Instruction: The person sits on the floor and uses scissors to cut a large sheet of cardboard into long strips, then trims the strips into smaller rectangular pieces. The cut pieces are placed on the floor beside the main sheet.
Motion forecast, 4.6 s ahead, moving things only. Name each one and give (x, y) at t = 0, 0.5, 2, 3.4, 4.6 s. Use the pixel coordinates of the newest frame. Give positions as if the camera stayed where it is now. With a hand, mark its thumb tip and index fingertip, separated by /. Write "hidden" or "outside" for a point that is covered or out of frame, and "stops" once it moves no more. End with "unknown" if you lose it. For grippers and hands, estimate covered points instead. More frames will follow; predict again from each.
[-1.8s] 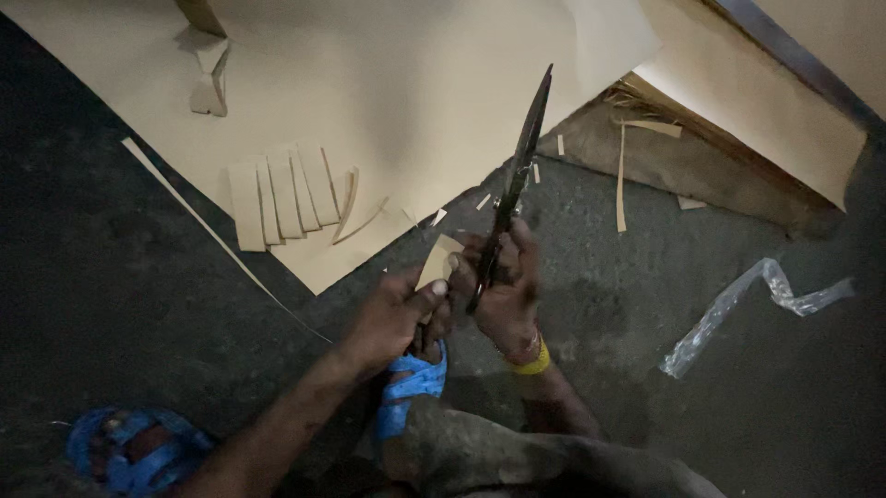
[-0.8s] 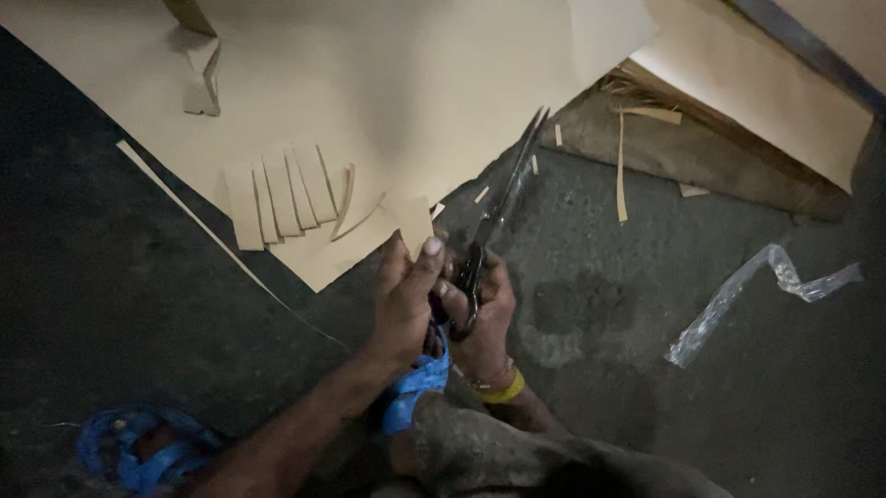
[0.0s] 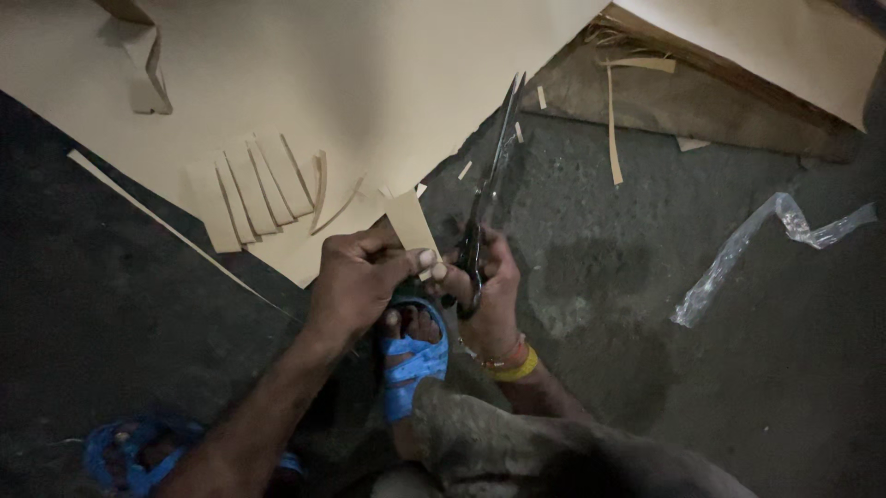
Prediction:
large black-handled scissors: (486, 201) (427, 300) (419, 288) (418, 285) (454, 267)
small cardboard piece: (414, 232) (375, 189) (380, 204) (397, 215) (397, 202)
left hand: (423, 256)/(421, 257) (392, 214)/(386, 220) (402, 226)/(378, 246) (415, 234)/(400, 247) (408, 224)/(403, 226)
right hand: (440, 267)/(464, 229) (410, 380)/(422, 313) (392, 362)/(407, 308) (406, 337)/(407, 321) (436, 336)/(443, 296)

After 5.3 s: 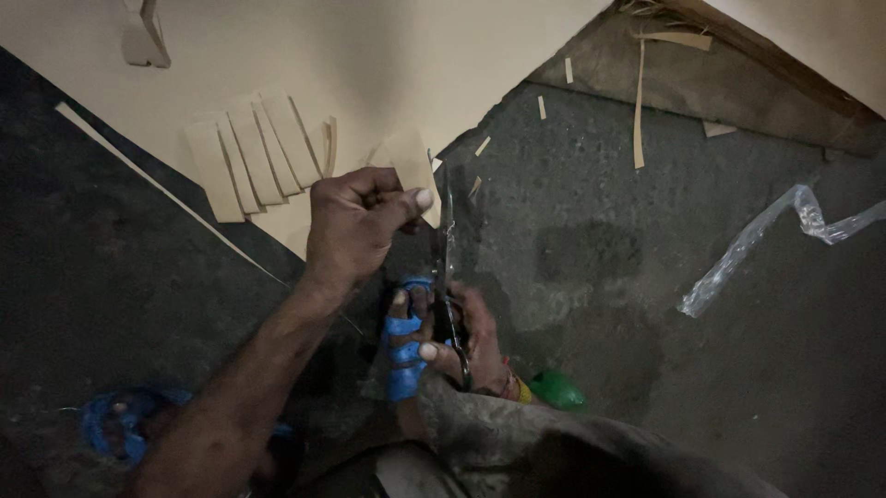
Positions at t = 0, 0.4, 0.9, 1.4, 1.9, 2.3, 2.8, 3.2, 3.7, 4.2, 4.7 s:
large black-handled scissors: (448, 277) (445, 277) (447, 271) (466, 255) (536, 144) (539, 149) (544, 162) (527, 165) (546, 158) (552, 166) (543, 169)
small cardboard piece: (413, 174) (419, 180) (429, 197) (430, 204) (458, 262) (461, 267) (465, 244) (461, 244) (463, 236) (462, 239) (456, 244)
left hand: (424, 195)/(408, 216) (425, 200)/(413, 218) (437, 214)/(424, 230) (442, 226)/(435, 226) (439, 276)/(445, 250) (432, 291)/(455, 283) (445, 259)/(440, 251) (443, 254)/(436, 249) (461, 268)/(428, 234) (460, 261)/(438, 254) (449, 259)/(414, 262)
right hand: (424, 348)/(439, 286) (424, 340)/(437, 299) (417, 339)/(432, 293) (437, 308)/(445, 291) (474, 231)/(512, 182) (477, 237)/(509, 188) (486, 237)/(509, 196) (484, 241)/(499, 202) (482, 231)/(514, 190) (483, 239)/(514, 199) (477, 250)/(510, 204)

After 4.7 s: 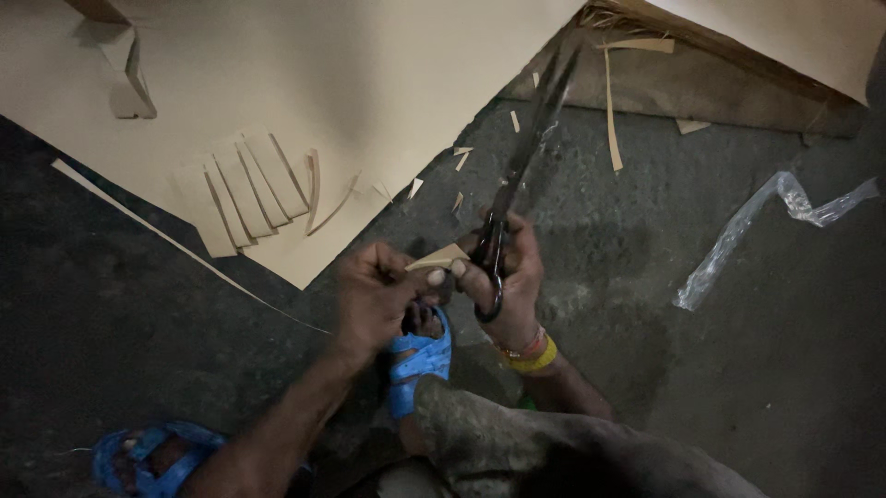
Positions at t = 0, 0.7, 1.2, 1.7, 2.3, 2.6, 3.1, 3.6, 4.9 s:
large black-handled scissors: (516, 180) (517, 171) (513, 176) (503, 174) (477, 227) (441, 286) (440, 284) (439, 291) (549, 180)
small cardboard piece: (439, 259) (442, 255) (439, 253) (433, 249) (411, 233) (403, 228) (407, 237) (413, 247) (442, 247)
left hand: (434, 274)/(400, 280) (435, 264)/(406, 271) (431, 256)/(400, 260) (435, 268)/(403, 266) (408, 235)/(413, 232) (406, 227)/(411, 226) (414, 238)/(417, 235) (419, 247)/(423, 243) (412, 243)/(435, 246)
right hand: (458, 264)/(489, 216) (458, 257)/(491, 206) (459, 257)/(493, 211) (454, 251)/(488, 210) (454, 297)/(468, 259) (434, 366)/(447, 308) (423, 360)/(440, 306) (432, 369)/(463, 318) (478, 251)/(531, 208)

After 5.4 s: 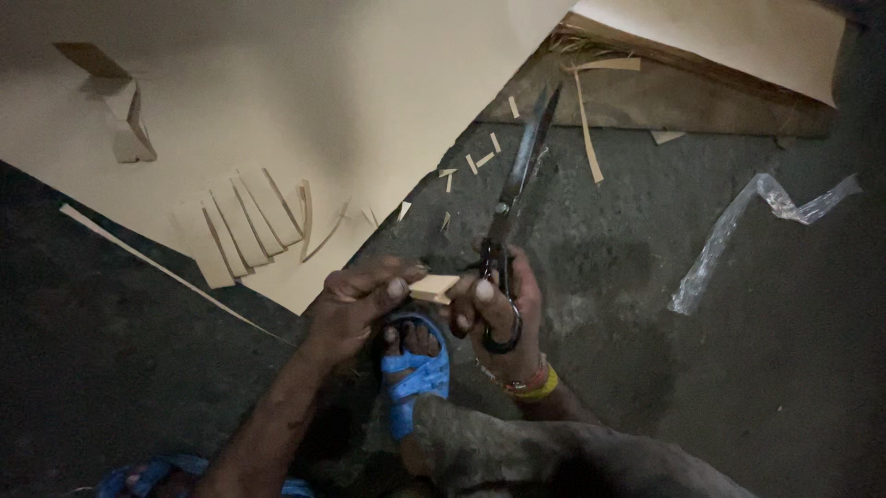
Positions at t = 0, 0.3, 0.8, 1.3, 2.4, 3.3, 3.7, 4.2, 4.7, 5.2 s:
large black-handled scissors: (507, 214) (487, 216) (480, 222) (446, 230) (469, 225) (475, 224) (432, 306) (418, 305) (425, 309) (428, 307)
small cardboard piece: (432, 288) (437, 294) (433, 296) (438, 308) (389, 263) (406, 258) (349, 216) (342, 219) (353, 223) (352, 223)
left hand: (402, 285)/(419, 273) (405, 287)/(423, 277) (403, 286)/(420, 277) (410, 311)/(426, 288) (412, 312)/(413, 303) (419, 294)/(419, 268) (383, 248)/(372, 219) (384, 258)/(372, 226) (394, 266)/(381, 232) (395, 265)/(380, 230)
right hand: (483, 281)/(479, 256) (465, 287)/(464, 258) (458, 299)/(458, 266) (447, 290)/(437, 270) (433, 298)/(461, 253) (441, 294)/(470, 249) (415, 394)/(429, 314) (396, 388)/(408, 314) (403, 389)/(415, 316) (412, 385)/(428, 321)

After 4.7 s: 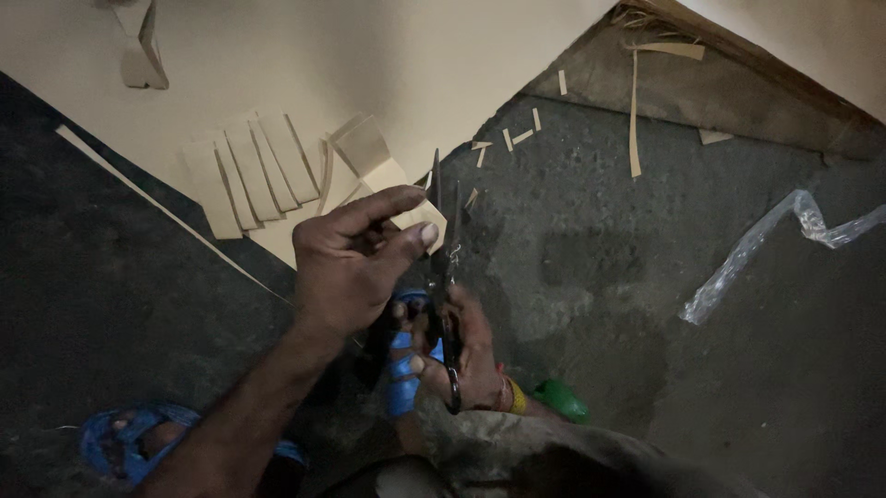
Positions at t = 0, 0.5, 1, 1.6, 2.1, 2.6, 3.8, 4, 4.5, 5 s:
large black-handled scissors: (446, 281) (446, 278) (447, 275) (427, 272) (431, 278) (484, 237) (446, 208) (446, 214) (451, 203) (521, 140)
small cardboard piece: (389, 180) (389, 180) (400, 179) (441, 166) (438, 172) (441, 169) (126, 24) stops
small cardboard piece: (210, 191) (210, 191) (210, 191) (210, 191) (210, 191) (210, 191) (196, 173) (195, 166) (191, 175) (430, 228)
left hand: (427, 232)/(417, 194) (427, 231)/(415, 191) (425, 233)/(395, 179) (402, 228)/(398, 210) (407, 232)/(403, 214) (408, 232)/(400, 219) (235, 201)/(197, 185) (216, 201)/(185, 180) (200, 194)/(195, 178) (425, 250)/(426, 247)
right hand: (415, 361)/(433, 287) (420, 356)/(443, 293) (416, 355)/(439, 282) (414, 368)/(422, 279) (408, 357)/(421, 300) (437, 303)/(447, 259) (409, 297)/(428, 238) (410, 298)/(429, 241) (419, 290)/(442, 232) (445, 223)/(501, 168)

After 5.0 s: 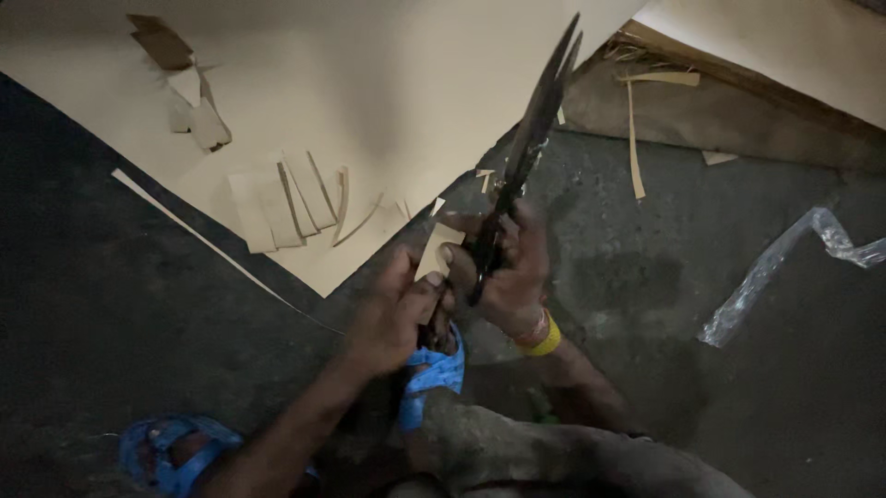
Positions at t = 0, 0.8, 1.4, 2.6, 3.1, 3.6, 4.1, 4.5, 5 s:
large black-handled scissors: (518, 173) (509, 176) (493, 230) (457, 311) (450, 306) (456, 309) (451, 303) (448, 300) (510, 225)
small cardboard piece: (438, 255) (442, 262) (421, 231) (406, 210) (405, 213) (412, 219) (419, 231) (415, 229) (435, 249)
left hand: (435, 275)/(436, 273) (453, 278)/(461, 297) (435, 248)/(447, 254) (419, 235)/(407, 247) (425, 240)/(414, 252) (432, 245)/(414, 263) (433, 256)/(417, 273) (431, 254)/(415, 271) (452, 283)/(452, 275)
right hand: (452, 249)/(501, 199) (455, 251)/(507, 207) (450, 295)/(478, 258) (436, 388)/(451, 329) (424, 377)/(445, 317) (428, 378)/(450, 325) (421, 367)/(438, 324) (430, 366)/(443, 328) (463, 282)/(481, 252)

